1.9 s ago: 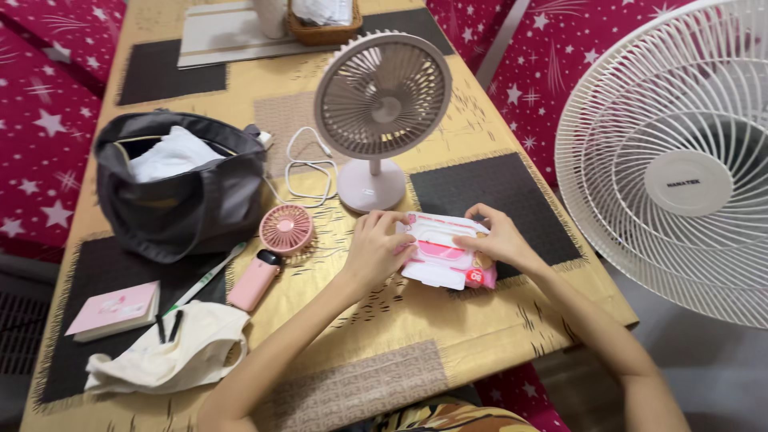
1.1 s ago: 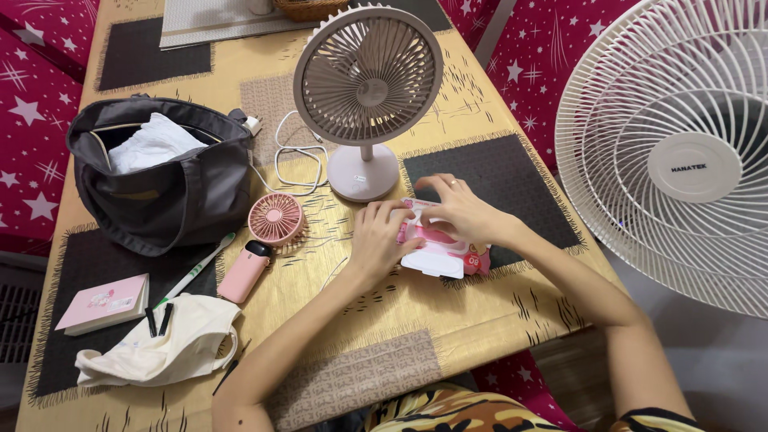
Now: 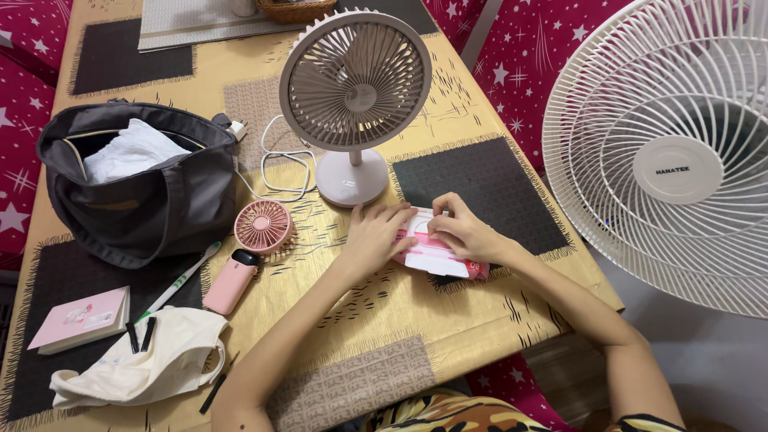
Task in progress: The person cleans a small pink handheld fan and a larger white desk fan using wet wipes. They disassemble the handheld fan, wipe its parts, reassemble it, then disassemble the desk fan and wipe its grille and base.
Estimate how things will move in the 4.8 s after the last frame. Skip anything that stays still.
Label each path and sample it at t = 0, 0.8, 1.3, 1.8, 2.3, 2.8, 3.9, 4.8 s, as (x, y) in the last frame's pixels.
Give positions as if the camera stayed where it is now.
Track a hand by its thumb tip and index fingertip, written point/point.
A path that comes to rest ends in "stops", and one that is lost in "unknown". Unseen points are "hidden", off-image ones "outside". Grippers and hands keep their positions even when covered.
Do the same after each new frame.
pink wet wipes pack: (437, 246) (441, 249) (437, 254) (441, 215) (439, 190) stops
white wet wipe: hidden hidden (427, 229) (394, 208) (321, 279) (337, 271) hidden hidden
pink handheld fan: (250, 248) (250, 248) (250, 248) (250, 248) (250, 248) (254, 244) (358, 271) (340, 261)
pink round fan grille cover: (262, 224) (262, 224) (262, 224) (262, 224) (262, 224) (259, 226) (340, 243) (326, 239)
left hand: (415, 243)/(410, 212) (433, 244)/(432, 240) (420, 234)/(423, 226) (374, 185)/(373, 179) (331, 269)/(330, 244) (292, 255)/(233, 206) (374, 269)/(341, 215) (331, 255)/(322, 193)
right hand: (437, 239)/(433, 233) (459, 252)/(460, 248) (450, 270)/(453, 248) (436, 235)/(456, 208) (382, 285)/(373, 249) (356, 267)/(342, 256) (370, 220)/(342, 216) (347, 259)/(344, 188)

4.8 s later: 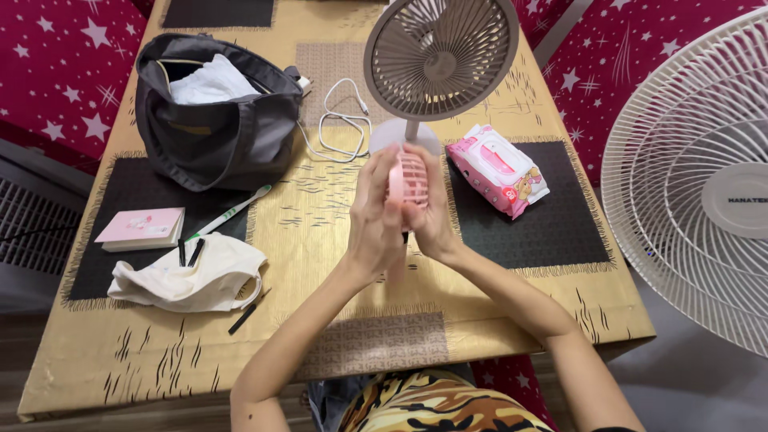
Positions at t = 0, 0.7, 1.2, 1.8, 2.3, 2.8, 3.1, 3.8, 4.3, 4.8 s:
pink handheld fan: (406, 204) (407, 205) (409, 211) (372, 232) (391, 217) (392, 216) (399, 215) (413, 216) (420, 215) (412, 219)
pink round fan grille cover: (396, 182) (400, 182) (409, 182) (376, 203) (409, 192) (409, 191) (418, 188) (432, 190) (454, 191) (451, 194)
left hand: (395, 199)/(392, 146) (400, 190)/(399, 151) (417, 188)/(391, 136) (373, 214)/(335, 173) (406, 259)/(363, 191) (409, 254)/(363, 190) (409, 258)/(370, 182) (418, 260)/(381, 194) (424, 274)/(370, 205) (426, 272)/(355, 196)
right hand: (406, 209)/(409, 149) (412, 196)/(408, 154) (431, 166)/(404, 144) (406, 182)/(405, 152) (402, 197)/(414, 145) (414, 184)/(403, 149) (420, 200)/(415, 152) (440, 174)/(416, 152) (477, 166)/(436, 144) (467, 159)/(416, 158)

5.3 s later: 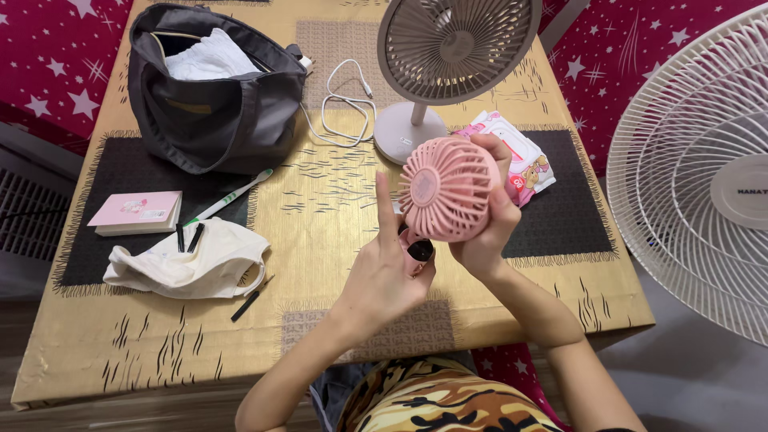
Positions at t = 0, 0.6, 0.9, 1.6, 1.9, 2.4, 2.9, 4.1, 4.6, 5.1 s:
pink handheld fan: (438, 209) (421, 206) (415, 206) (405, 210) (404, 209) (434, 221) (434, 223) (425, 209) (430, 210) (412, 205)
pink round fan grille cover: (486, 186) (452, 183) (444, 186) (434, 191) (433, 187) (490, 211) (483, 209) (463, 185) (480, 200) (445, 179)
left hand: (428, 260)/(368, 178) (433, 248)/(369, 168) (426, 254)/(376, 172) (421, 240)/(385, 161) (416, 260)/(358, 173) (424, 292)/(384, 220) (426, 301)/(391, 234) (407, 265)/(394, 231) (408, 258)/(386, 225) (401, 246)/(393, 231)
right hand: (502, 184)/(477, 140) (468, 161)/(452, 143) (461, 151)/(428, 150) (429, 196)/(440, 151) (445, 165)/(430, 148) (516, 171)/(455, 153) (514, 156)/(442, 155) (499, 140)/(436, 131) (501, 200)/(479, 135) (440, 183)/(444, 127)

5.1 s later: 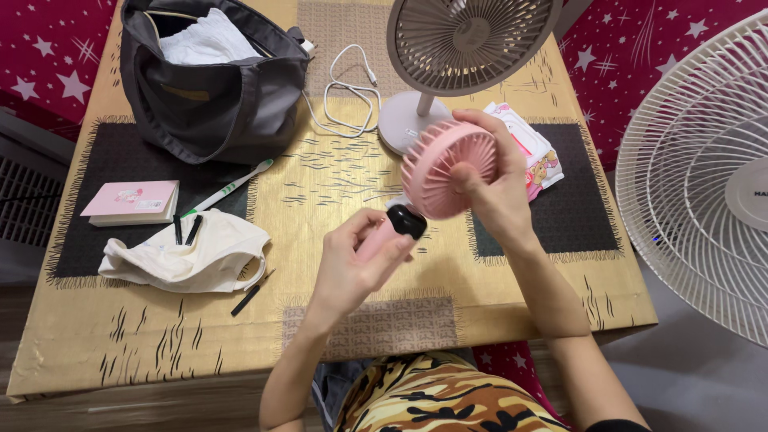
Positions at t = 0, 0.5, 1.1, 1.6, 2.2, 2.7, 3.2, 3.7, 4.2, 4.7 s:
pink handheld fan: (422, 198) (403, 203) (401, 208) (404, 222) (398, 200) (397, 193) (408, 199) (394, 209) (397, 238) (400, 196)
pink round fan grille cover: (458, 172) (414, 178) (420, 189) (422, 203) (416, 186) (417, 179) (419, 180) (413, 199) (415, 228) (417, 193)
left hand: (410, 240)/(401, 224) (407, 236)/(375, 198) (400, 255)/(377, 220) (421, 230)/(401, 168) (403, 183)/(387, 146) (399, 180)/(392, 146) (387, 157)/(413, 141) (412, 195)/(393, 140) (419, 262)/(410, 180) (406, 184)/(392, 146)
right hand: (455, 176)/(459, 115) (394, 223)/(428, 134) (409, 228)/(420, 155) (412, 204)/(400, 153) (417, 203)/(418, 136) (429, 202)/(415, 140) (405, 200)/(420, 139) (404, 244)/(406, 151) (419, 267)/(400, 194) (422, 212)/(415, 145)

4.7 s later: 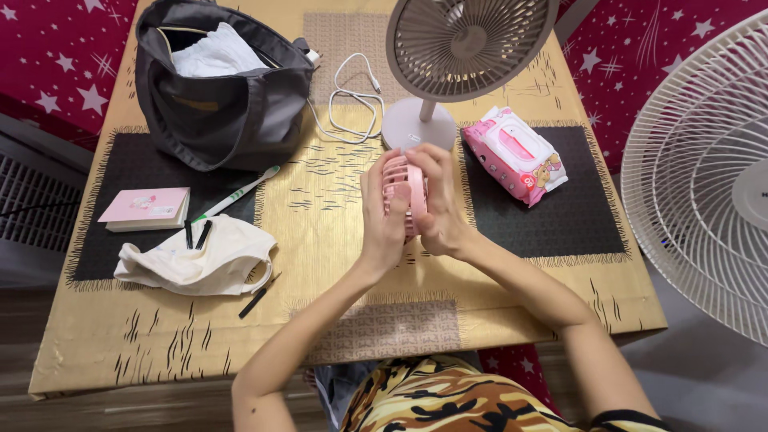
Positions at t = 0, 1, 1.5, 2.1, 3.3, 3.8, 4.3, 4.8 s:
pink handheld fan: (400, 199) (409, 183) (414, 166) (409, 227) (403, 186) (397, 163) (406, 160) (400, 166)
pink round fan grille cover: (416, 196) (419, 162) (434, 156) (430, 224) (418, 180) (416, 154) (422, 156) (476, 139)
left hand: (405, 188)/(392, 152) (396, 133)/(420, 123) (418, 149)/(409, 120) (425, 263)/(418, 179) (395, 158)/(407, 138) (406, 161)/(393, 122) (394, 134)/(410, 115) (352, 118)/(397, 99)
right hand: (421, 214)/(414, 150) (409, 184)/(426, 119) (419, 178)/(430, 116) (427, 264)/(404, 179) (406, 217)/(422, 136) (425, 158)/(412, 117) (415, 163)/(424, 108) (518, 143)/(498, 72)

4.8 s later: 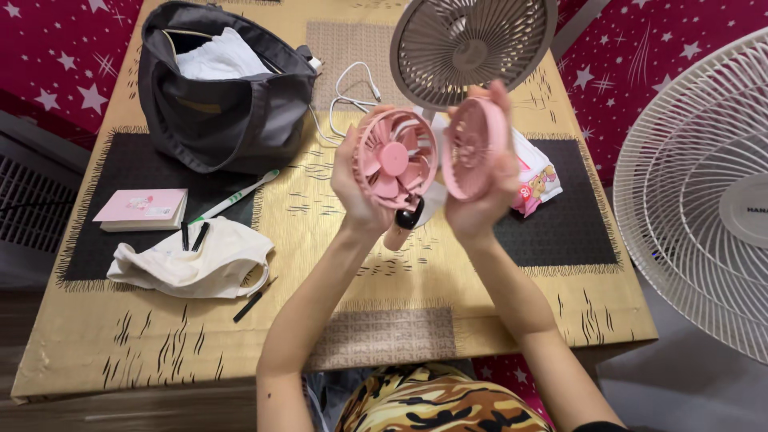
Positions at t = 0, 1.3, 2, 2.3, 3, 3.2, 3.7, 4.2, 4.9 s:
pink handheld fan: (396, 174) (404, 243) (382, 205) (383, 209) (390, 210) (391, 208) (403, 212) (414, 216) (418, 219)
pink round fan grille cover: (470, 149) (499, 194) (457, 246) (455, 242) (464, 255) (465, 256) (433, 216) stops
left hand: (349, 127)/(393, 109) (348, 184)/(419, 176) (334, 163)/(380, 139) (335, 170)/(395, 149) (336, 153)/(395, 141) (341, 152)/(403, 143) (379, 169)/(415, 149) (407, 194)/(423, 161) (415, 206)/(427, 167)
right hand: (511, 153)/(491, 85) (560, 213)/(507, 146) (449, 275)/(416, 225) (450, 279)/(415, 218) (448, 289)/(418, 237) (448, 293)/(420, 239) (404, 266)/(432, 180) (436, 265)/(456, 179) (444, 262)/(452, 183)

